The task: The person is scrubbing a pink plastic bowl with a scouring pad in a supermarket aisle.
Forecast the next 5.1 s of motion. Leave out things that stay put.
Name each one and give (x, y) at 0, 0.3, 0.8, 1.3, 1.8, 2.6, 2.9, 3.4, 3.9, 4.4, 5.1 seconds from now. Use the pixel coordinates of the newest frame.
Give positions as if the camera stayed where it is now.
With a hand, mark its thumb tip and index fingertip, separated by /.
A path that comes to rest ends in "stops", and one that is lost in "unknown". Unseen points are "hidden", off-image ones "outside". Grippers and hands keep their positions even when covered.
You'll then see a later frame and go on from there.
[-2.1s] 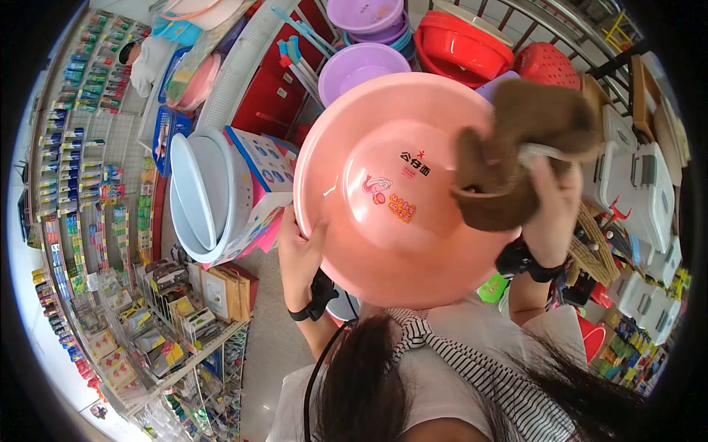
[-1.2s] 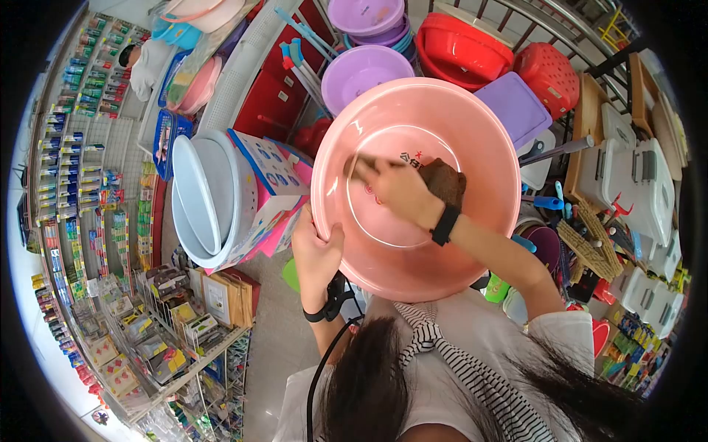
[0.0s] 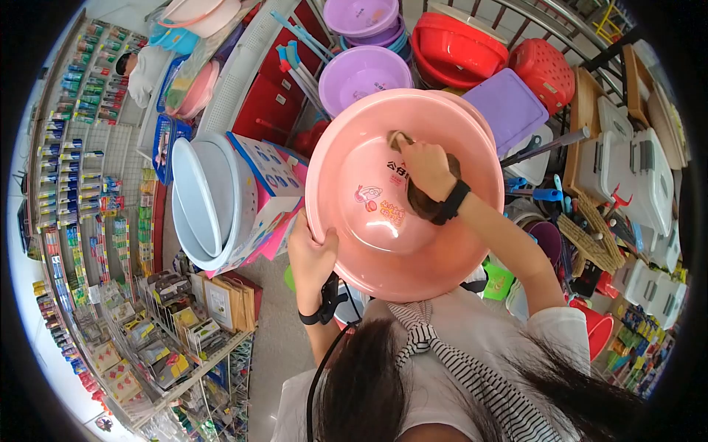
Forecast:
brown scouring cloth: (426, 183) (423, 190) (425, 209) (424, 201) (429, 248) (397, 214) (407, 231) (412, 222) (413, 212) (416, 206) (399, 211)
right hand: (407, 160)/(398, 139) (409, 171)/(404, 153) (390, 250)/(384, 249) (411, 170)/(407, 160) (436, 224)/(437, 225) (375, 179)/(365, 174) (374, 228)/(351, 225) (394, 224)/(384, 222) (412, 191)/(407, 189) (409, 167)/(406, 160) (365, 196)/(352, 196)

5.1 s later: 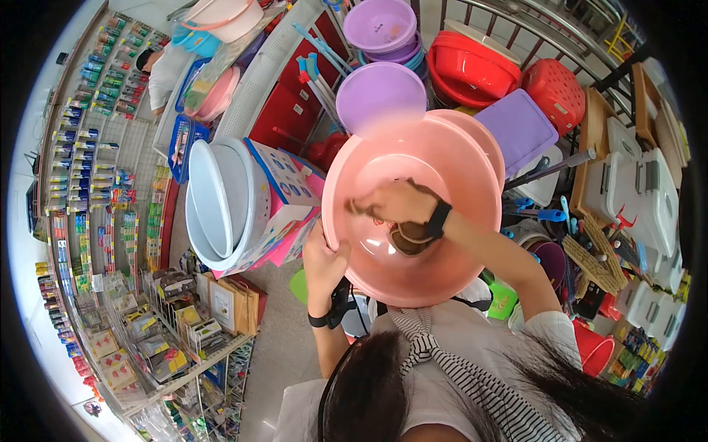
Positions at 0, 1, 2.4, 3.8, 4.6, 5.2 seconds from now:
pink plastic basin: (410, 209) (404, 211) (396, 216) (415, 202) stops
brown scouring cloth: (407, 224) (406, 228) (420, 242) (388, 212) (393, 196) (430, 173)
right hand: (376, 208)/(363, 208) (362, 211)/(347, 205) (426, 227)/(431, 226) (369, 181)/(349, 149) (389, 171)/(367, 142) (429, 133)/(418, 101)

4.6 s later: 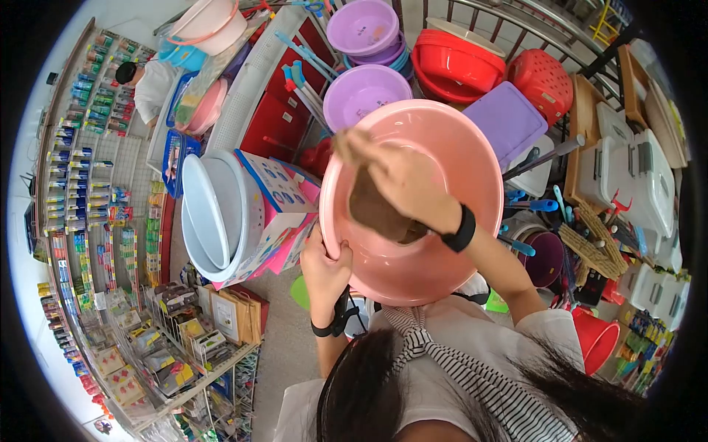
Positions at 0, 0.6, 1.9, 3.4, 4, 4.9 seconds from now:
pink plastic basin: (410, 202) (406, 205) (396, 196) (384, 168) (394, 168) (410, 171)
brown scouring cloth: (378, 199) (415, 173) (437, 152) (429, 242) (409, 263) (448, 257)
left hand: (344, 243)/(336, 226) (344, 247)/(335, 228) (339, 247)/(323, 230) (355, 258)/(351, 276) (364, 260)/(358, 276) (378, 264)/(370, 282)
right hand: (373, 174)/(349, 147) (411, 134)/(398, 102) (422, 105)/(431, 95) (404, 247)/(412, 219) (390, 276)/(389, 236) (413, 278)/(429, 240)

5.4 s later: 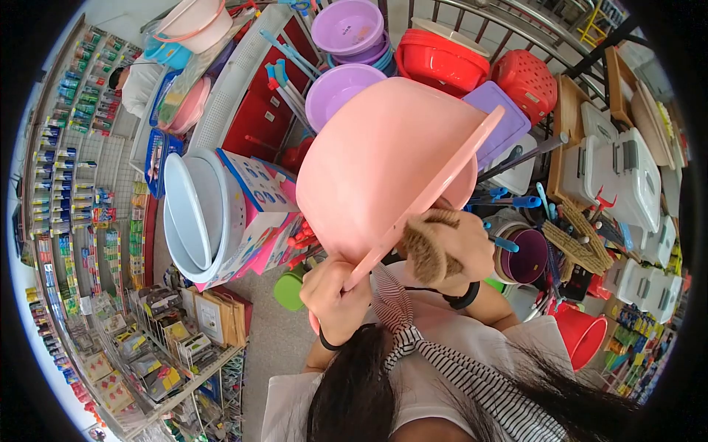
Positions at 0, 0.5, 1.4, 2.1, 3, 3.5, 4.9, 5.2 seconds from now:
pink plastic basin: (387, 166) (387, 170) (396, 166) (347, 158) (344, 160) (365, 159) stops
brown scouring cloth: (428, 245) (439, 222) (433, 226) (387, 236) (409, 226) (409, 233) (405, 205) (396, 210)
left hand: (354, 260)/(349, 277) (350, 255)/(346, 272) (349, 251)/(340, 277) (333, 247)/(331, 268) (340, 249)/(338, 272) stops
right hand: (393, 262)/(406, 227) (414, 230)/(427, 196) (409, 227)/(425, 201) (398, 219)/(375, 205) (378, 230)/(373, 214) (390, 240)/(389, 205) (387, 225)/(383, 215) (384, 230)/(379, 220)

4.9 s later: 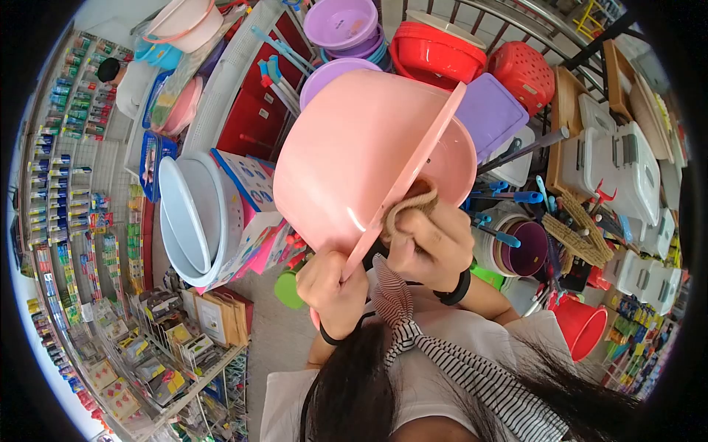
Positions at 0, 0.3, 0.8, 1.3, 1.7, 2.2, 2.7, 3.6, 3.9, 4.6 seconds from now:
pink plastic basin: (362, 162) (362, 163) (362, 168) (365, 166) (367, 168) (357, 171) (356, 168) (343, 184) (343, 186) (348, 197)
brown scouring cloth: (409, 210) (400, 215) (414, 194) (405, 212) (399, 213) (430, 177) (446, 187) (437, 203) (447, 184) (395, 218)
left hand: (347, 252)/(340, 273) (346, 254)/(338, 275) (346, 257)/(341, 279) (350, 253)/(345, 276) (347, 251)/(342, 275) (341, 258)/(335, 280) (342, 263)/(335, 279) (321, 261)/(312, 267) (301, 253)/(290, 268) (332, 228)/(326, 235)
right hand: (391, 230)/(387, 222) (388, 236)/(383, 228) (394, 223)/(395, 211) (391, 235)/(389, 226) (388, 234)/(384, 230) (424, 167)/(424, 146) (452, 160)/(439, 143) (423, 212)/(419, 189) (428, 193)/(431, 162) (388, 219)/(389, 204)

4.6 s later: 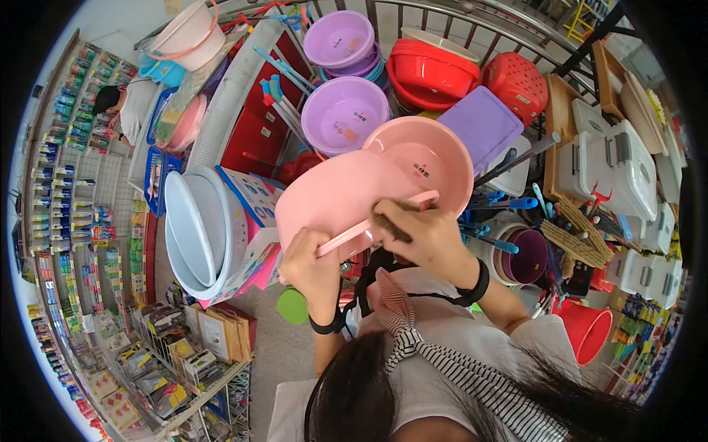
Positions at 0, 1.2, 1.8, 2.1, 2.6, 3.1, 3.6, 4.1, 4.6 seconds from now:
pink plastic basin: (350, 208) (347, 188) (362, 213) (345, 201) (356, 222) (334, 201) (338, 202) (316, 212) (340, 219)
brown scouring cloth: (394, 225) (439, 201) (394, 233) (433, 204) (400, 221) (411, 238) (384, 260) (379, 238) (415, 231)
left hand: (335, 237)/(329, 244) (325, 236)/(318, 245) (351, 235)/(349, 242) (322, 247)/(319, 257) (338, 242)/(336, 243) (340, 257)/(341, 261) (343, 259)/(341, 261) (327, 252)/(325, 257) (343, 271)/(339, 269)
right hand: (387, 227)/(387, 213) (421, 198)/(427, 178) (386, 243)/(383, 215) (420, 199)/(425, 174) (387, 225)/(387, 203) (396, 241)/(399, 218) (366, 274)/(363, 249) (353, 262)/(357, 230) (393, 218)/(379, 197)

